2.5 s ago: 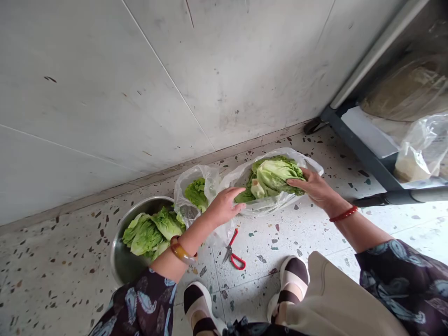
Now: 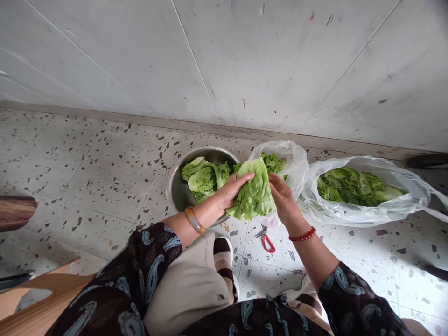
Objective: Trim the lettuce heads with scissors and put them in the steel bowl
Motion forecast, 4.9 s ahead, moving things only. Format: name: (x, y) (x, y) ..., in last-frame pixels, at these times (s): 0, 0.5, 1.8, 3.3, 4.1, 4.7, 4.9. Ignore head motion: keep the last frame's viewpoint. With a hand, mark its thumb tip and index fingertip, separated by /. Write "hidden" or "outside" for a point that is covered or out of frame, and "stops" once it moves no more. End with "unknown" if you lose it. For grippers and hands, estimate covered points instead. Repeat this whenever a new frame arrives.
pale green lettuce head: (252, 189) (238, 173) hidden (243, 189) (244, 199) stops
red-handled scissors: (265, 238) (265, 238) (265, 238) (276, 238) (280, 207) (272, 190) (267, 190)
left hand: (256, 171)/(257, 173) (235, 156)/(233, 157) unknown

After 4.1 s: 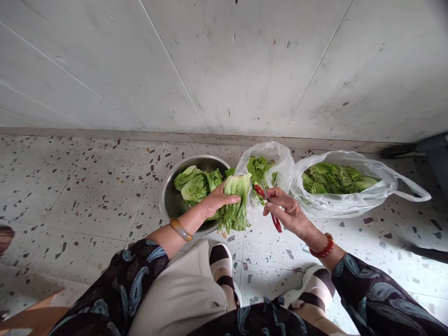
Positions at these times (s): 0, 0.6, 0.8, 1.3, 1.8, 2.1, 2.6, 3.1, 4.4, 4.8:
pale green lettuce head: (235, 201) (235, 197) (235, 198) (235, 199) (239, 201) (245, 201) (252, 197) (262, 201) (263, 206) (264, 205)
red-handled scissors: (268, 203) (265, 188) (260, 189) (265, 198) (305, 189) (303, 199) (312, 189) (302, 198) (301, 194) (303, 192)
small plastic bag of leaf scraps: (265, 172) (265, 172) (265, 172) (265, 172) (274, 181) (271, 175) stops
left hand: (243, 199)/(244, 183) (239, 190)/(243, 188) (242, 193)/(243, 188) (243, 203)/(241, 181) (243, 207)/(242, 183) (250, 205)/(248, 181) (258, 202)/(254, 180) (267, 206)/(264, 183) (265, 212)/(266, 189) (267, 210)/(269, 192)
right hand: (266, 204)/(265, 217) (273, 178)/(255, 188) (258, 193)/(254, 184) (258, 199)/(254, 190) (296, 192)/(297, 186) (294, 203)/(288, 193) (300, 192)/(286, 195) (288, 216)/(278, 190) (288, 209)/(279, 200) (289, 206)/(281, 202)

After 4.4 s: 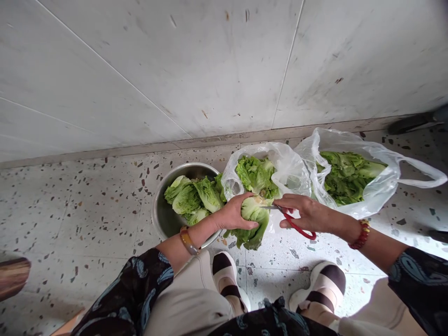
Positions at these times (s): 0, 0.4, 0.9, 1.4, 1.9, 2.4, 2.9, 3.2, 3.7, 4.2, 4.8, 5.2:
pale green lettuce head: (253, 219) (255, 218) (254, 219) (257, 219) (256, 217) (255, 221) (256, 226) (257, 228) (259, 232) (251, 226) (246, 232) (250, 237)
red-handled scissors: (287, 217) (290, 215) (288, 216) (287, 215) (288, 217) (290, 215) (287, 223) (288, 223) (285, 225) (291, 222) (282, 227) (282, 225)
left hand: (256, 227)/(257, 197) (257, 226)/(260, 202) (257, 228)/(259, 201) (260, 226)/(262, 205) (256, 226)/(260, 201) (254, 230)/(257, 202) (254, 234)/(260, 208) (257, 237)/(262, 208) (259, 242)/(266, 215) (255, 231)/(253, 200) (252, 234)/(249, 202) (255, 238)/(253, 206)
right hand: (278, 226)/(270, 211) (280, 222)/(273, 213) (280, 231)/(270, 206) (275, 224)/(272, 212) (278, 224)/(271, 204) (276, 221)/(273, 208) (277, 232)/(271, 215) (279, 231)/(279, 223) (274, 233)/(270, 220) (280, 231)/(273, 212) (272, 236)/(268, 214) (270, 230)/(274, 224)

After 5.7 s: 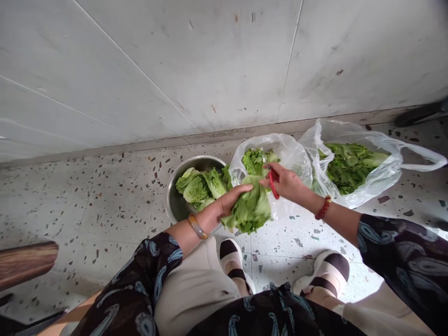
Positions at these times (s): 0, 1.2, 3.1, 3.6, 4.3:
pale green lettuce head: (250, 207) (193, 179) (194, 169) stops
red-handled scissors: (272, 180) (276, 194) hidden (267, 233) (267, 233)
large plastic bag of lettuce: (352, 164) (352, 164) (347, 162) (330, 167) (344, 164)
left hand: (252, 186)/(258, 192) (198, 180)/(187, 167) (332, 173)/(341, 168) (303, 195)/(294, 190) (306, 198)/(292, 189)
right hand: (260, 180)/(265, 170) (262, 198)/(263, 189) unknown

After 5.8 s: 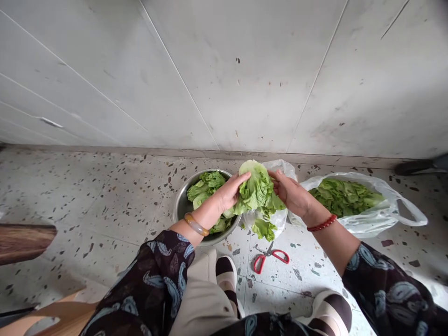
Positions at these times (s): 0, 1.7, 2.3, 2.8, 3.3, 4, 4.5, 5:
frilly green lettuce head: (257, 189) (232, 193) (230, 195) (235, 197) (237, 198) (233, 200) (228, 203) (241, 216)
red-handled scissors: (269, 256) (269, 256) (269, 256) (269, 256) (269, 256) (265, 257) (266, 231) (267, 210)
small plastic bag of leaf scraps: (274, 201) (274, 201) (274, 201) (278, 194) (275, 189) stops
loose lettuce leaf: (264, 228) (264, 228) (266, 210) (284, 203) (282, 204) (282, 204) (282, 204) hidden
left hand: (254, 174)/(260, 173) (229, 177)/(236, 178) (226, 178)/(231, 179) (233, 182)/(238, 180) (236, 186)/(243, 184) (232, 186)/(239, 186) (226, 190)/(235, 190) (242, 203)/(248, 205)
right hand: (275, 169)/(258, 173) (279, 260)/(271, 251) (259, 213)/(256, 224) (290, 205)/(293, 211) (278, 258)/(270, 251) (274, 260)/(267, 255) (266, 231)/(264, 229) (273, 201)/(271, 203)

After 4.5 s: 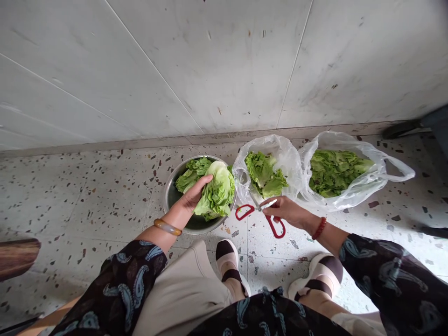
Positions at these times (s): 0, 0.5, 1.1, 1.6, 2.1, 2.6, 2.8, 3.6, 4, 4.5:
frilly green lettuce head: (217, 190) (232, 202) (233, 202) (237, 202) (246, 209) (251, 201) (255, 200) (253, 194) (254, 202) (256, 198)
red-handled scissors: (260, 213) (260, 192) (258, 198) (285, 194) (282, 199) (292, 182) (293, 173) (294, 168) (294, 166) (291, 158)
left hand: (213, 177)/(223, 175) (230, 188)/(238, 189) (230, 187)/(243, 189) (242, 207)/(248, 178) (249, 209)/(260, 190) (260, 194)/(268, 185) (263, 195)/(269, 187) (262, 190)/(266, 186) (261, 195)/(270, 198) (263, 190)/(270, 195)
right hand: (260, 213)/(258, 210) (265, 181)/(262, 184) (254, 198)/(247, 184) (277, 203)/(270, 183) (270, 216)/(261, 193) (274, 211)/(264, 187) (274, 205)/(267, 192) (274, 199)/(270, 188) (276, 207)/(266, 191) (274, 196)/(272, 196)

